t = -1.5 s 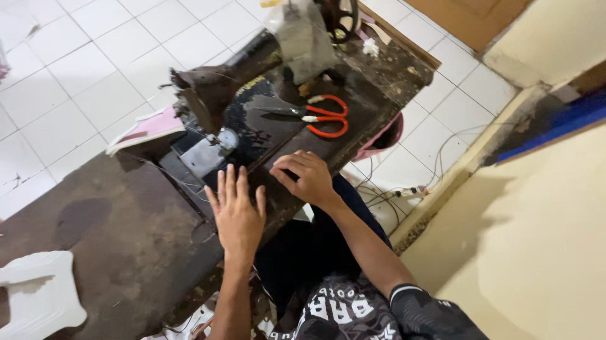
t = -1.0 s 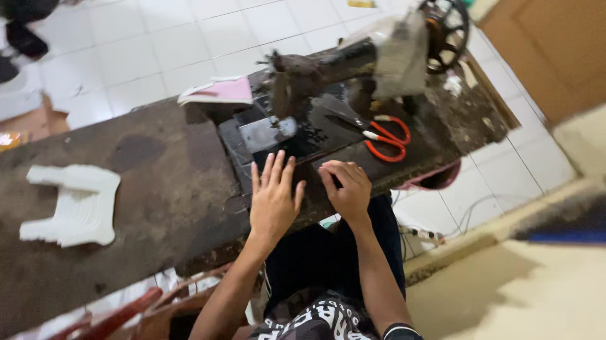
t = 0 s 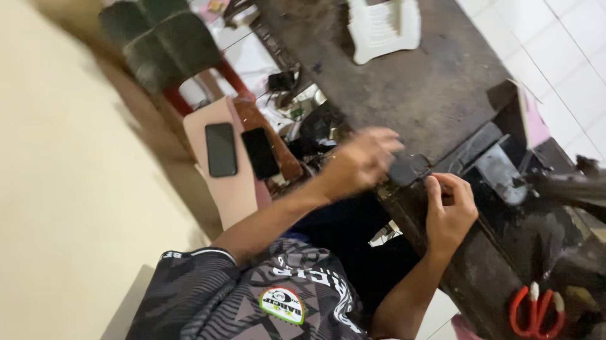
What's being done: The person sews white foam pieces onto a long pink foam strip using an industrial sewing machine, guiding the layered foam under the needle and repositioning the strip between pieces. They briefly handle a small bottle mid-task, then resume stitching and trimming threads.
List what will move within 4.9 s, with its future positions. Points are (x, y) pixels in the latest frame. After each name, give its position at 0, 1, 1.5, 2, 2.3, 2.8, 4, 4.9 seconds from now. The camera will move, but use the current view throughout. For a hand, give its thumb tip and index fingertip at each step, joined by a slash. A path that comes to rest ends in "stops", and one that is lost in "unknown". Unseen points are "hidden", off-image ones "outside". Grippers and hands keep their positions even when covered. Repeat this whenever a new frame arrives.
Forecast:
black smartphone: (222, 149) (218, 127) (235, 114) (248, 122) (250, 124) (252, 121) (253, 131) (253, 131)
black smartphone: (259, 153) (260, 157) (259, 155) (268, 165) (285, 173) (262, 175) (253, 169) hidden
plain pink foam strip: (227, 179) (227, 179) (227, 179) (227, 179) (227, 179) (227, 179) (217, 173) (269, 83)
left hand: (382, 160)/(393, 149) (243, 127)/(204, 117) (255, 115)/(224, 105) (268, 124)/(226, 109) (271, 126)/(232, 113) (268, 133)/(234, 106) (201, 126)/(186, 134) (264, 79)/(252, 68)
right hand: (431, 178)/(437, 177) (259, 178)/(270, 157) (248, 168)/(273, 135) (259, 192)/(284, 149) (277, 196)/(302, 161) (267, 192)/(264, 152) (260, 182)/(249, 142) (302, 172)/(304, 158)

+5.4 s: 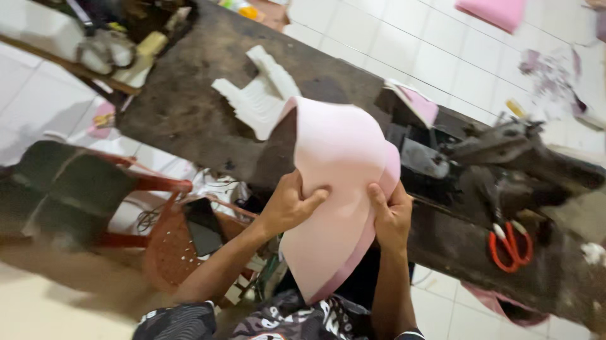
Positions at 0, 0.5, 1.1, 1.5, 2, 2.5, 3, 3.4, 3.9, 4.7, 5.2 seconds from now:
plain pink foam strip: (339, 189) (390, 232) (414, 250) (430, 250) (424, 254) (424, 254) (424, 254) (424, 254) (414, 235) (406, 234) (403, 233)
U-shaped white foam piece: hidden hidden hidden hidden hidden hidden hidden hidden hidden (314, 98) (349, 114)
left hand: (324, 190)/(324, 173) (359, 291)/(370, 284) (424, 215)/(425, 181) (448, 230)/(459, 206) (518, 273)/(531, 264) (501, 250)/(517, 245) (499, 249)/(524, 242) (500, 248)/(526, 236) (421, 198)/(427, 178) (312, 119)/(312, 117) (346, 125)/(345, 123)
right hand: (374, 185)/(373, 170) (444, 228)/(433, 216) (412, 276)/(412, 255) (442, 254)/(462, 239) (557, 301)/(558, 295) (519, 263)/(535, 260) (502, 258)/(531, 254) (497, 256)/(526, 252) (419, 219)/(428, 193) (432, 225)/(446, 197) (425, 223)/(451, 193)

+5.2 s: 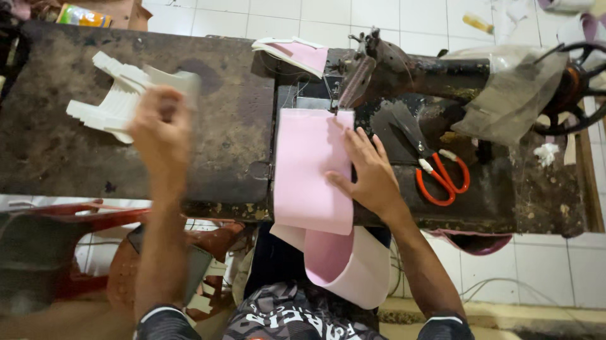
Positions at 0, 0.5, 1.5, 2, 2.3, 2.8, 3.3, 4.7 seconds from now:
plain pink foam strip: (313, 194) (319, 205) (305, 201) (306, 205) (305, 205) (312, 208) (291, 198) (253, 182)
U-shaped white foam piece: (178, 87) (321, 163) (334, 157) (337, 160) (335, 161) (340, 151) (329, 141) (315, 123)
left hand: (183, 100)/(178, 98) (316, 148)/(324, 131) (325, 144)/(339, 132) (331, 151)/(340, 133) (331, 149)/(340, 134) (350, 154)/(341, 136) (336, 146)/(333, 124) (307, 138)/(323, 121)
right hand: (328, 176)/(346, 134) (343, 187)/(346, 139) (334, 204)/(349, 141) (330, 201)/(350, 138) (332, 201)/(345, 143) (357, 179)/(380, 144) (589, 61)/(600, 49) (367, 71)/(359, 57)

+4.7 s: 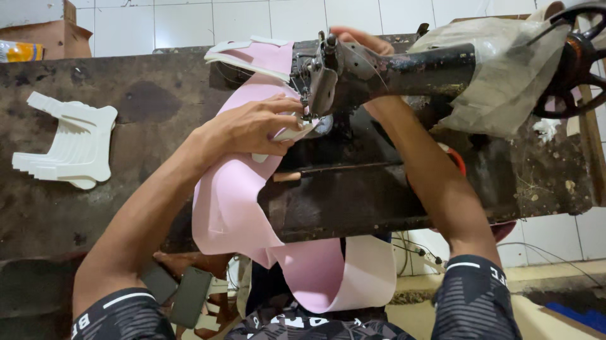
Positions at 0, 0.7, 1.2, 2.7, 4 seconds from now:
plain pink foam strip: (232, 208) (230, 204) (229, 205) (306, 224) (310, 227)
U-shaped white foam piece: (289, 134) (291, 133) (289, 133) (317, 163) (315, 150)
left hand: (283, 152)/(297, 132) (286, 151)/(298, 131) (286, 151)/(300, 128) (312, 151)/(308, 132) (321, 173)/(313, 144)
right hand: (336, 71)/(326, 53) (349, 87)/(347, 62) (350, 102)/(350, 78) (347, 94)/(345, 74) (330, 149)/(321, 133)

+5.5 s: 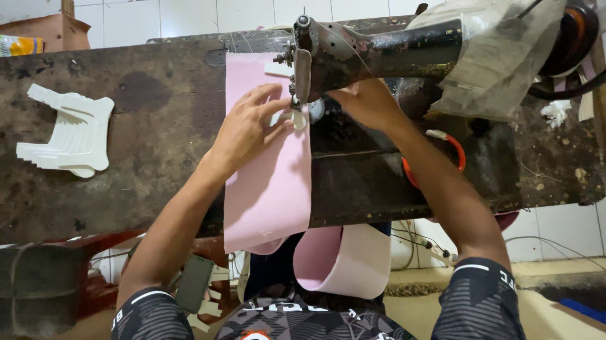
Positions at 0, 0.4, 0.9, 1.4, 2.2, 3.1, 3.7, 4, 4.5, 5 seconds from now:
orange-handled scissors: (436, 142) (436, 142) (436, 142) (436, 142) (436, 142) (409, 174) (311, 174) (268, 125) (227, 165) (277, 176)
plain pink foam strip: (269, 194) (259, 184) (276, 188) (299, 185) (302, 187) (269, 220) stops
pink foam strip with sewn white pieces: (231, 31) (231, 31) (231, 31) (231, 31) (231, 31) hidden hidden outside outside outside
U-shaped white foam piece: (294, 106) (293, 97) (285, 77) (267, 89) (268, 87) (277, 67) stops
left hand: (290, 125)/(288, 102) (287, 115)/(294, 100) (286, 115)/(288, 100) (293, 127)/(281, 105) (287, 127)/(282, 108) (274, 22)/(245, 32) (249, 3)/(238, 12) outside (63, 73)/(53, 70) (153, 252)/(143, 251)
right hand: (336, 91)/(345, 94) (333, 86)/(332, 85) (335, 92)/(335, 97) (330, 92)/(328, 88) (335, 107)/(340, 94) (396, 189)/(406, 152) (308, 198)/(297, 163) (309, 101)/(248, 118) (265, 130)/(209, 153) (272, 190)/(281, 152)

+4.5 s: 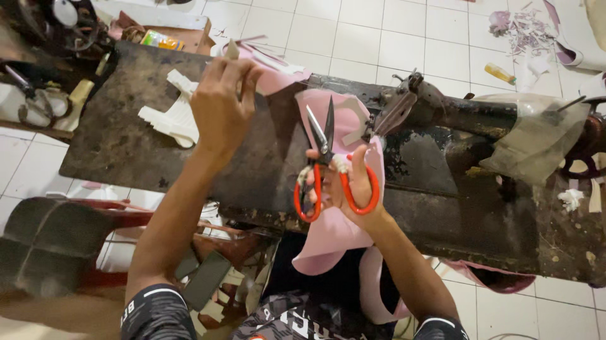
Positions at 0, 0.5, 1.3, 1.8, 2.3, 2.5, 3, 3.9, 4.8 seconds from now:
orange-handled scissors: (329, 162) (352, 185) (398, 190) stops
pink foam strip with sewn white pieces: (268, 68) (255, 151) (263, 227) (226, 167) (261, 109) (267, 183) (250, 187) (325, 264) outside
left hand: (256, 70)/(251, 66) (244, 217)/(239, 212) outside unknown
right hand: (368, 144)/(307, 153) (342, 197)/(355, 170) (310, 175)/(297, 172) (260, 154)/(260, 137) (331, 109)/(325, 102) (318, 180)/(309, 174) (284, 143)/(296, 129) outside/(373, 295) outside

